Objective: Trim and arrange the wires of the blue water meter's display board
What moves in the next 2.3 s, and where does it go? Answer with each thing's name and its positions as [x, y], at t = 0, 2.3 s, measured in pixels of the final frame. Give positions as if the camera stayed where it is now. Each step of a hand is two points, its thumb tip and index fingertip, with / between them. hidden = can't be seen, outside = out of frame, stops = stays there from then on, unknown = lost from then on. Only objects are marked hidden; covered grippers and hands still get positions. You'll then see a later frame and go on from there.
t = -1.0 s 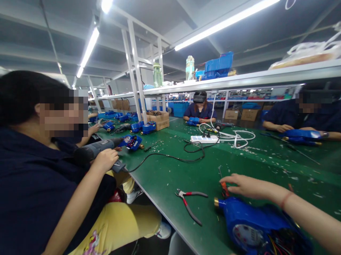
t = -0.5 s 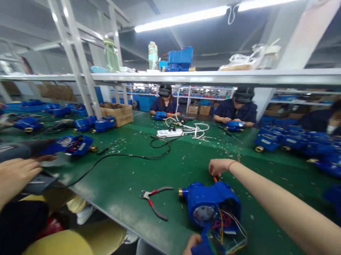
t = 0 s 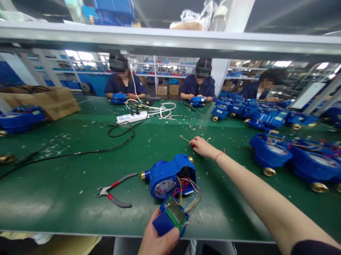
orange-handled screwdriver: [191, 142] [147, 148]
display board in blue cover: [172, 217] [123, 228]
left hand: [177, 227]/[171, 208] outside
right hand: [190, 149]/[190, 146] [88, 170]/[87, 171]

